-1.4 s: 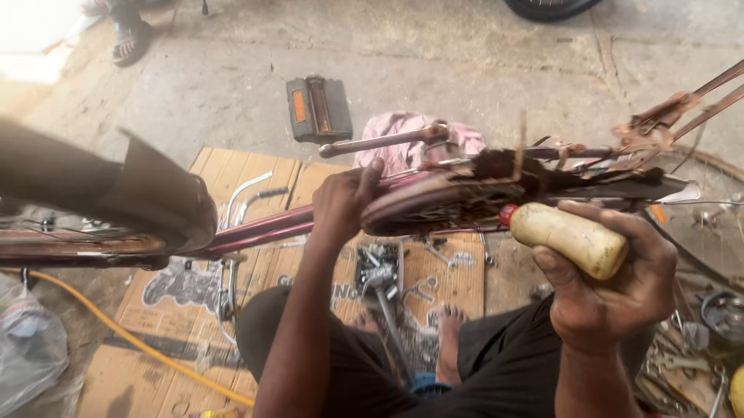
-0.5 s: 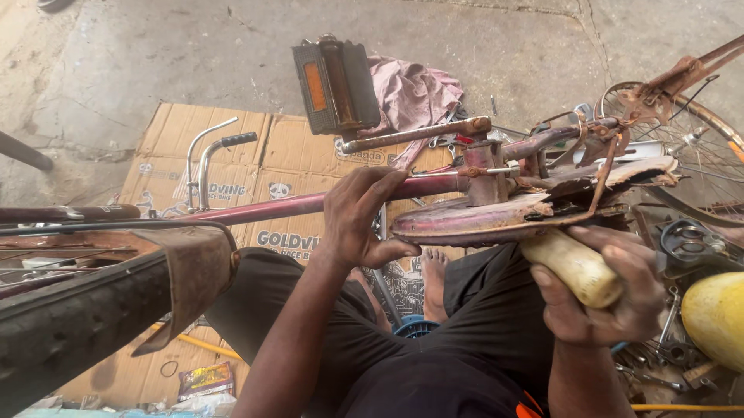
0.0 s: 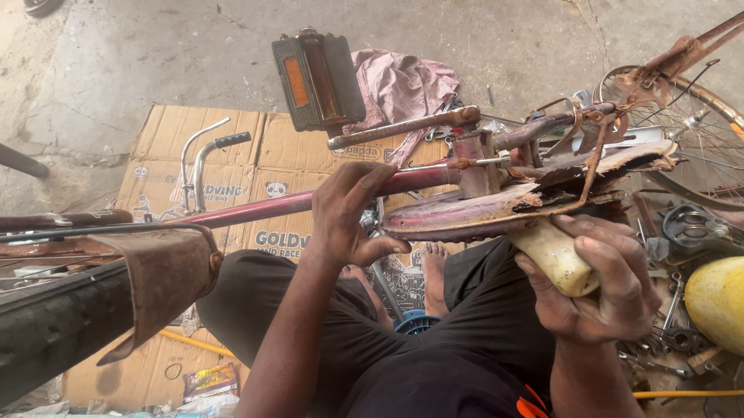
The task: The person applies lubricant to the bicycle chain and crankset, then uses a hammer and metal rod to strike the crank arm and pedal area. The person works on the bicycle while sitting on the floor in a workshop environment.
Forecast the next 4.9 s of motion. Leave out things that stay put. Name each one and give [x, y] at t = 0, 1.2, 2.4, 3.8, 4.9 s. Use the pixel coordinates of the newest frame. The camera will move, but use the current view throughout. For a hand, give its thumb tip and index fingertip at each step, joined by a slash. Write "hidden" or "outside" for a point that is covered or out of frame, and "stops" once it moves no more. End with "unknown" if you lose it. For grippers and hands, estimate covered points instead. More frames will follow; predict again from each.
yellowish oil bottle with red cap: [556, 255] [566, 256] [565, 243] [415, 195] [415, 195]
rusty maroon bicycle: [459, 197] [462, 196] [458, 193] [362, 67] [358, 70]
steel-handled hammer: [386, 290] [386, 290] [386, 290] [386, 290] [412, 248]
left hand: [409, 248]/[391, 163] [413, 251]/[394, 161] [404, 238]/[391, 159] [296, 79]/[298, 57] [240, 39]/[261, 50]
right hand: [520, 256]/[580, 240] [537, 253]/[591, 244] [538, 241]/[594, 223] [385, 218]/[394, 224] [403, 252]/[401, 244]

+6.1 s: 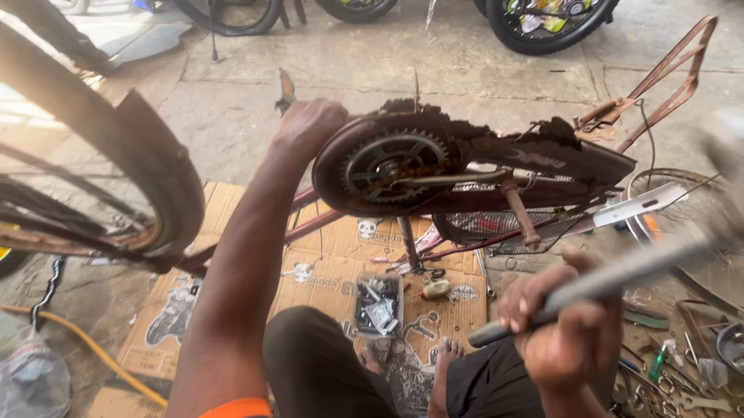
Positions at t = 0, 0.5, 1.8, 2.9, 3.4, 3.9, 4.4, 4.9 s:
rusty maroon bicycle: [384, 174] [382, 178] [394, 204] [397, 201] [406, 199] [401, 197] [404, 188] [408, 196]
steel-handled hammer: [622, 273] [477, 256] [454, 279] [489, 245] [578, 324] [595, 316] [510, 300] [496, 306]
left hand: [360, 122]/[329, 142] [368, 124]/[326, 141] [361, 145]/[329, 154] [372, 147]/[342, 161] [353, 141]/[344, 157] [364, 137]/[347, 152] [359, 130]/[359, 136] [366, 136]/[361, 149]
right hand: [580, 305]/[555, 257] [479, 259]/[464, 254] [421, 273]/[424, 271] [450, 239]/[453, 249] [556, 332]/[530, 328] [591, 307]/[550, 311] [511, 289]/[489, 295] [505, 298]/[481, 309]

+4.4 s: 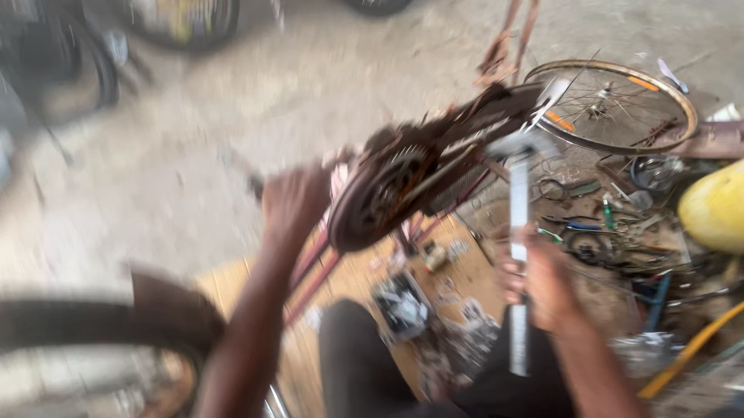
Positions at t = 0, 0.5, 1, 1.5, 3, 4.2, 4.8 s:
rusty maroon bicycle: [384, 197] [392, 201] [388, 203] [387, 204] [386, 203] [370, 201] [368, 199]
steel-handled hammer: [518, 238] [502, 248] hidden hidden [489, 262] [447, 300] [448, 301]
left hand: [316, 168]/[316, 172] [325, 170]/[325, 183] [317, 174]/[318, 182] [310, 185]/[330, 175] [326, 171]/[317, 193] [325, 176]/[311, 188] [318, 174]/[308, 187]
right hand: [525, 232]/[506, 245] [511, 238]/[500, 258] [511, 264]/[498, 276] [532, 235]/[518, 244] [445, 287]/[447, 278] [435, 301]/[445, 296] [413, 318]/[413, 307]

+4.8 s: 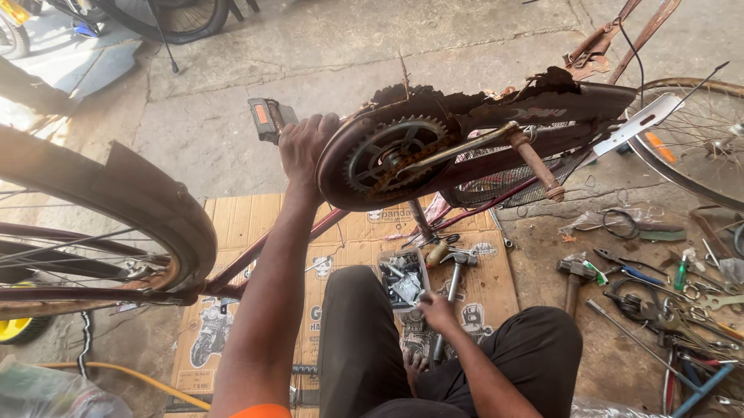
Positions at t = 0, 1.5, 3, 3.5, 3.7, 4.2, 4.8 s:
left hand: [346, 123]/[334, 133] [322, 115]/[322, 112] [344, 144]/[342, 138] [333, 143]/[327, 140] [330, 148]/[327, 141] [317, 145]/[338, 132] [317, 142]/[348, 133]
right hand: [410, 299]/[415, 290] [410, 312]/[414, 307] [400, 297]/[400, 290] [372, 319]/[374, 312] [372, 332]/[372, 322] [388, 321]/[389, 312] [392, 322]/[395, 315]

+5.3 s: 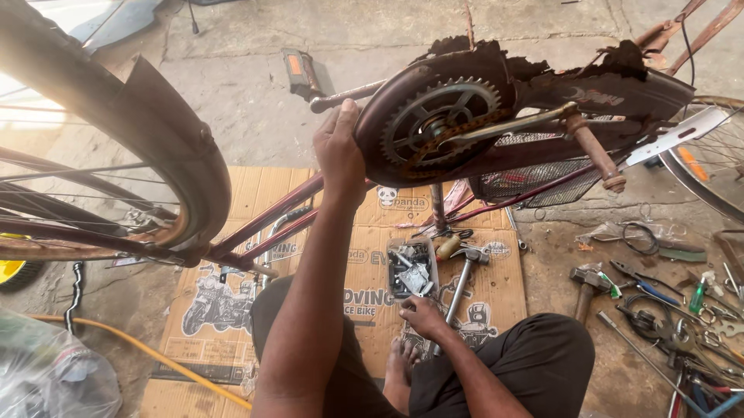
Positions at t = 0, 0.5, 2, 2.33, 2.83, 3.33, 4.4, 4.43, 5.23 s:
left hand: [345, 104]/[368, 114] [369, 109]/[379, 119] [321, 103]/[337, 119] [341, 107]/[364, 132] [352, 114]/[345, 124] [357, 117]/[349, 137] [355, 117]/[352, 143] [354, 116]/[351, 142] [379, 126]/[358, 138]
right hand: [396, 309]/[401, 303] [395, 309]/[399, 302] [462, 210]/[465, 201] [357, 237]/[352, 235] [543, 174]/[552, 164] [357, 245]/[358, 229] [440, 228]/[439, 216] [425, 232]/[425, 219] [447, 230]/[450, 211]

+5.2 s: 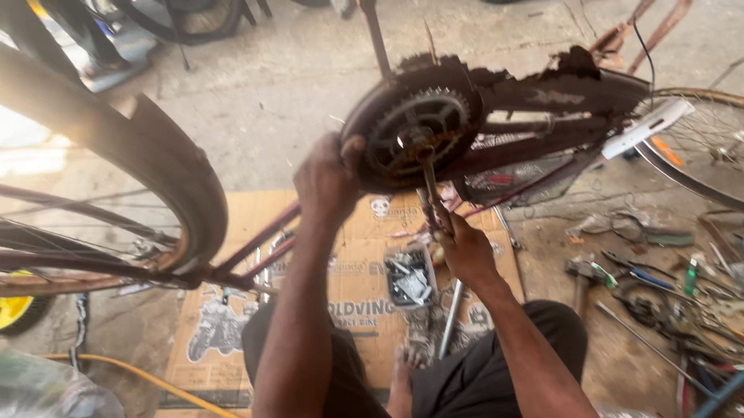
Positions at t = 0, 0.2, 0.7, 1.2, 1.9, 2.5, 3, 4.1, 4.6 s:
left hand: [362, 138]/[344, 152] [356, 138]/[346, 151] [351, 136]/[340, 150] [348, 125]/[342, 120] [347, 120]/[355, 129] [344, 122]/[354, 134] [373, 143]/[350, 131] [392, 157]/[390, 151] [390, 159]/[387, 163]
right hand: [439, 233]/[440, 216] [438, 233]/[439, 222] [427, 232]/[432, 224] [424, 235]/[430, 223] [427, 235]/[431, 228] [427, 235]/[431, 230] [425, 232]/[429, 229] [550, 272]/[567, 266] [554, 299]/[582, 301]

